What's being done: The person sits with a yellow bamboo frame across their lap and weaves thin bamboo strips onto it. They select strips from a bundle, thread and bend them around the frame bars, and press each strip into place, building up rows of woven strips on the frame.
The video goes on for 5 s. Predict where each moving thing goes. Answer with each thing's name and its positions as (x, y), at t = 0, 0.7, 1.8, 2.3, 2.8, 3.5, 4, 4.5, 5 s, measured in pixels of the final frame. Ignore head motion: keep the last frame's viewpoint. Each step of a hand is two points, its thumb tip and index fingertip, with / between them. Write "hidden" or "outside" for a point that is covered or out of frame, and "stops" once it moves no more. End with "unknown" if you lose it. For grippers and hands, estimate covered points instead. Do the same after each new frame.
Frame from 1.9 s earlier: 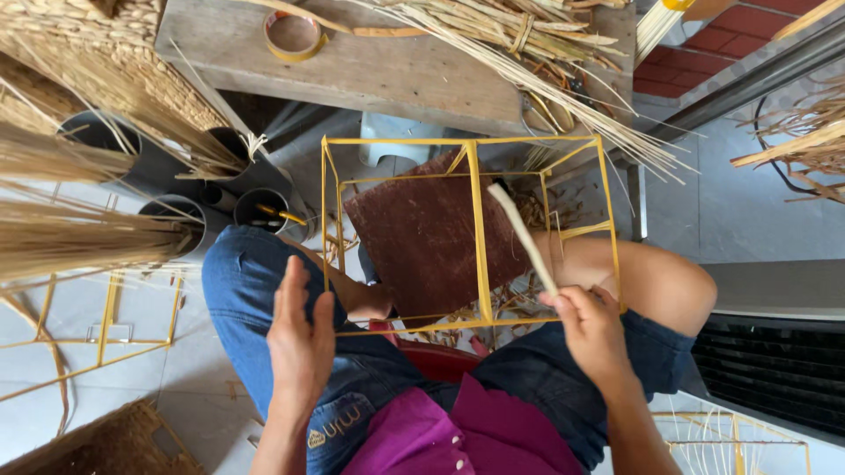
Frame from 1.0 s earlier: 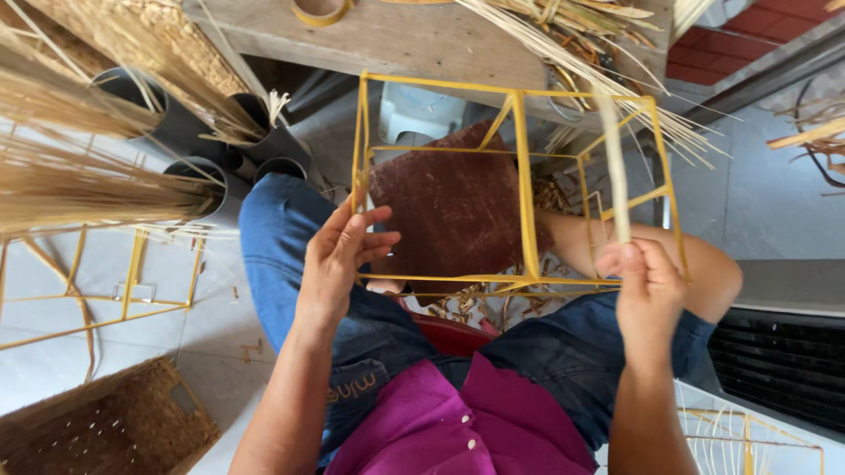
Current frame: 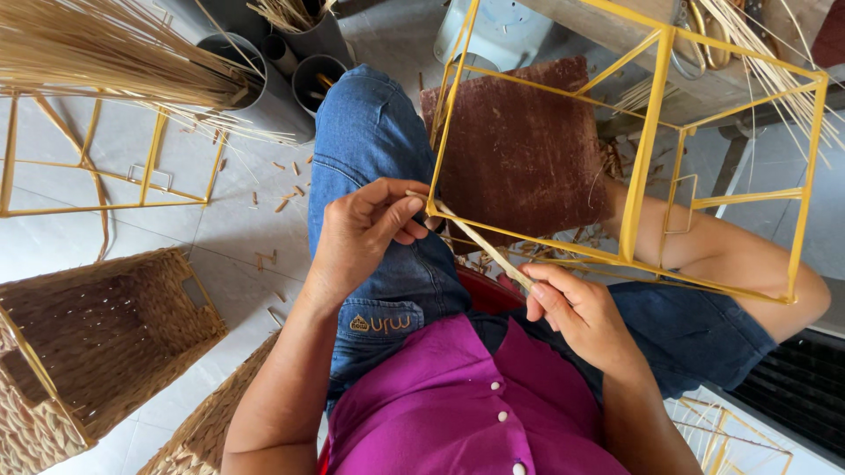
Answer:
yellow box frame: (627, 152) (629, 158) (628, 154) (630, 155) (630, 151) (632, 157) (634, 157) (618, 150) (610, 146)
flat dried fibre strip: (486, 248) (453, 284) (492, 115) (448, 247) (525, 125) (452, 223) (463, 251) (459, 86) (476, 68)
bundle of thin bamboo strips: (759, 55) (759, 55) (759, 55) (759, 55) (759, 55) (759, 55) (759, 55) (759, 55) outside
left hand: (414, 200)/(425, 187) (406, 226)/(414, 213) (437, 215)/(440, 195) (422, 210)/(441, 189) (427, 216)/(439, 196) (440, 217)/(445, 202) (430, 211)/(444, 193) (442, 203)/(437, 211) (448, 203)/(441, 206)
right hand: (537, 289)/(522, 271) (485, 341)/(467, 321) (500, 250)/(489, 226) (450, 266)/(447, 264) (559, 143)/(507, 133) (452, 251)/(452, 220) (470, 264)/(462, 281) (626, 134)/(590, 120) (735, 1)/outside

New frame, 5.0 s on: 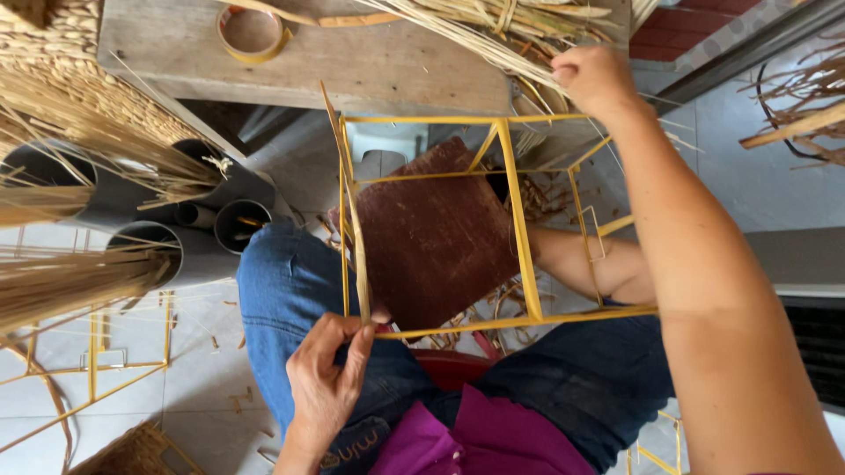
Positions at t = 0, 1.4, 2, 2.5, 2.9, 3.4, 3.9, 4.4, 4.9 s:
flat dried fibre strip: (351, 205) (355, 204) (348, 185) (348, 181) (350, 186) (348, 193) (352, 231) stops
bundle of thin bamboo strips: (508, 59) hidden (465, 10) (456, 23) (459, 20) outside (515, 106) (562, 326) (550, 305)
left hand: (368, 325)/(363, 329) (362, 314)/(366, 308) (359, 310)/(364, 303) (361, 307)/(366, 301) (360, 309)/(367, 303) (355, 310)/(361, 301) (303, 311)/(270, 289) (551, 324)/(565, 330) (506, 288)/(527, 304)
right hand: (555, 68)/(550, 56) outside (493, 28)/(495, 23) (492, 47)/(498, 24) (498, 49)/(504, 27) outside outside/(734, 2) (553, 385)/(551, 372) (538, 411)/(514, 408)

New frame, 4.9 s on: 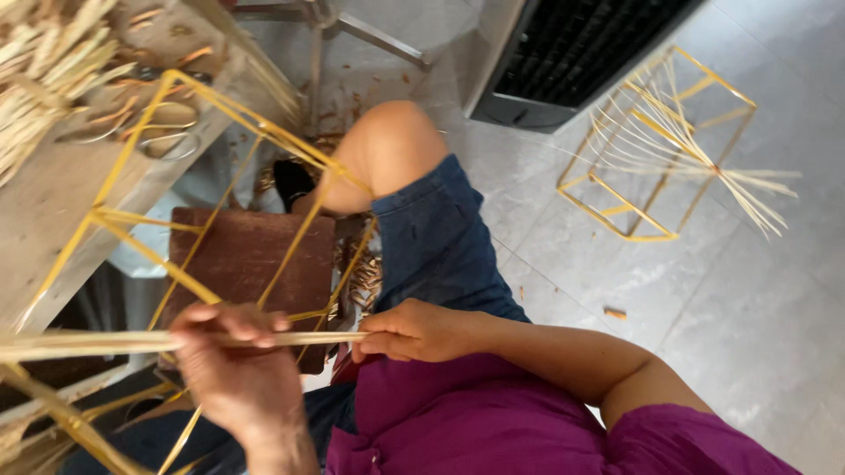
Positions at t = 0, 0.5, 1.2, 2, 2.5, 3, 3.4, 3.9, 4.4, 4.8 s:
bundle of thin bamboo strips: (145, 343) (171, 280) (99, 362) (226, 408) (254, 389) (282, 348) (274, 354) (243, 371) (227, 389) (203, 335)
yellow frame with tied strips: (656, 145) (656, 145) (656, 145) (656, 145) (651, 142) (655, 139) (635, 201) (619, 270) (504, 176) (477, 148)
left hand: (168, 336)/(211, 320) (256, 297)/(288, 278) (158, 395)/(200, 371) (127, 435)/(191, 426) (141, 413)/(207, 404) (189, 351)/(253, 352) (182, 359)/(240, 350) (180, 377)/(237, 369) (176, 394)/(234, 374) (235, 327)/(283, 315)
right hand: (365, 346)/(360, 358) (380, 297)/(361, 297) (396, 328)/(393, 336) (412, 366)/(404, 377) (585, 162)/(600, 151) (585, 209)/(618, 177) (562, 240)/(574, 245) (642, 214)/(635, 191) (505, 104)/(491, 87) (452, 77)/(448, 48)

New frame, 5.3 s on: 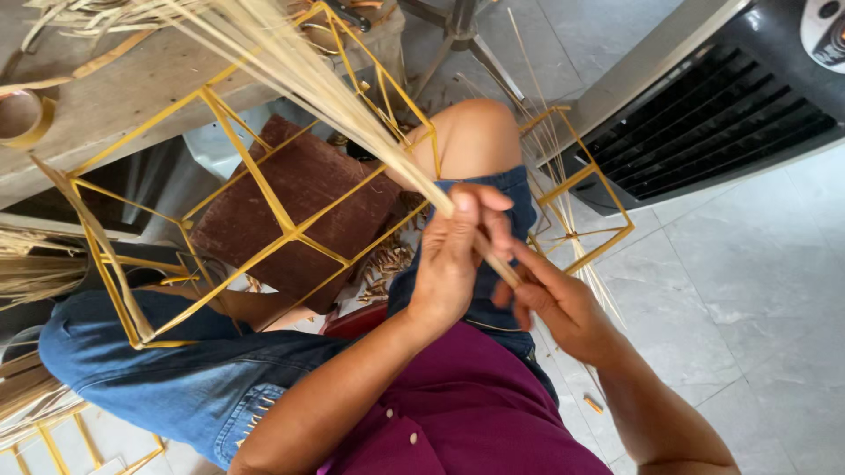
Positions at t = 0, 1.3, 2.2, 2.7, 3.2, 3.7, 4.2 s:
bundle of thin bamboo strips: (396, 158) (544, 195) (540, 190) (534, 172) (507, 93) (500, 85) (499, 94)
yellow frame with tied strips: (570, 191) (570, 191) (570, 191) (568, 185) (513, 101) (489, 93) (486, 93)
left hand: (463, 198)/(504, 204) (448, 269)/(458, 260) (445, 272)/(453, 264) (441, 271)/(451, 264) (436, 262)/(445, 263) (431, 261)/(442, 268) (428, 259)/(439, 269)
right hand: (521, 287)/(508, 245) (556, 215)/(560, 212) (541, 220)/(559, 202) (536, 205)/(561, 182) (500, 116)/(514, 92) (506, 112)/(511, 95) (511, 100)/(518, 101)

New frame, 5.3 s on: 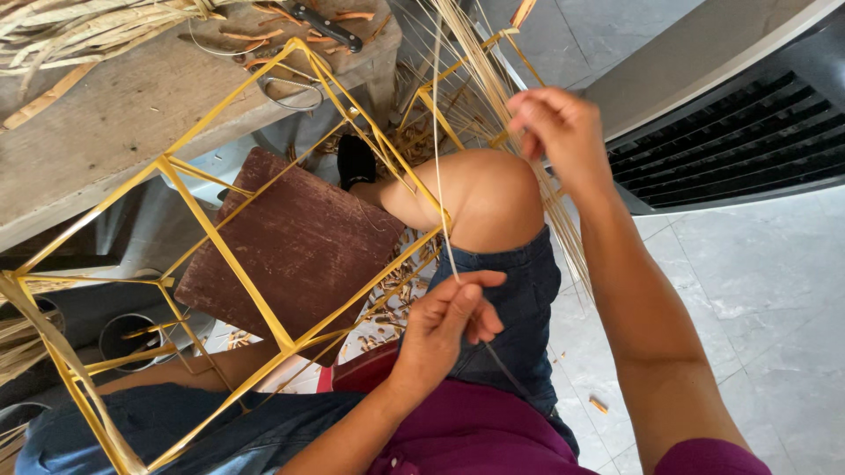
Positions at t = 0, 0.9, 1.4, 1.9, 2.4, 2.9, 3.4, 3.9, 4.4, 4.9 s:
single thin bamboo strip: (442, 211) (422, 220) (423, 218) (425, 217) (427, 218) (430, 214) (425, 216) (421, 218) (423, 220) (403, 220)
single thin bamboo strip: hidden hidden hidden hidden hidden hidden hidden hidden (509, 70) (538, 110)
left hand: (473, 289)/(500, 282) (446, 305)/(475, 297) (448, 306)/(477, 298) (447, 304)/(475, 298) (448, 306)/(475, 299) (446, 307)/(474, 300) (444, 308)/(473, 300) (444, 310)/(473, 302) (442, 308)/(471, 300) (432, 306)/(464, 290)
right hand: (530, 110)/(518, 108) (537, 115)/(536, 120) (517, 115)/(524, 118) (532, 115)/(534, 109) (521, 116)/(527, 118) (517, 110)/(522, 108) (518, 101)/(518, 98) (515, 104)/(517, 99) (512, 100)/(520, 103) (536, 94)/(533, 102)

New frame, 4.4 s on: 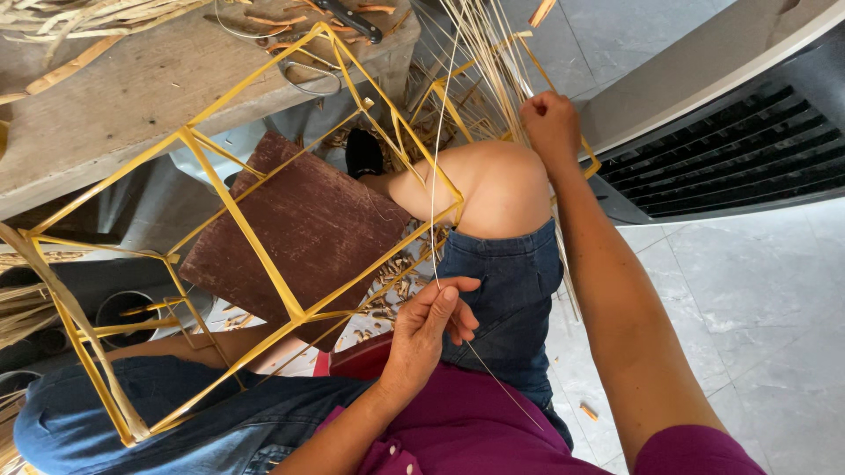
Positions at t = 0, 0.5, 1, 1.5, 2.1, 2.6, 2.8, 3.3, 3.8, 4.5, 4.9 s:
yellow box frame: (248, 234) (248, 234) (248, 234) (248, 234) (248, 234) (248, 234) (248, 234) (248, 234) (248, 234) (248, 234) (231, 227)
single thin bamboo strip: (433, 205) (416, 202) (397, 211) (270, 252) (280, 259) (296, 245) (305, 234) (261, 248) (216, 235) (329, 188) (197, 249)
single thin bamboo strip: (520, 73) (549, 106) (390, 159) (286, 245) (335, 230) (326, 227) (319, 228) (274, 242) (223, 231) (328, 181) (196, 245)
left hand: (447, 290)/(475, 286) (439, 286)/(469, 274) (421, 262)/(463, 243) (243, 234)/(277, 204) (304, 282)/(331, 262) (309, 273)/(337, 253) (308, 276)/(346, 259) (263, 274)/(322, 263) (249, 292)/(286, 275) (102, 446)/(85, 435) (124, 415)/(117, 396)
right hand: (522, 101)/(528, 105) (548, 90)/(545, 98) (377, 132)/(380, 129) (349, 320)/(342, 312) (350, 290)/(346, 292) (344, 297)/(337, 302) (343, 298)/(345, 306) (318, 319)/(319, 321) (330, 277)/(318, 279) (332, 70)/(324, 92) (150, 143)/(161, 156)

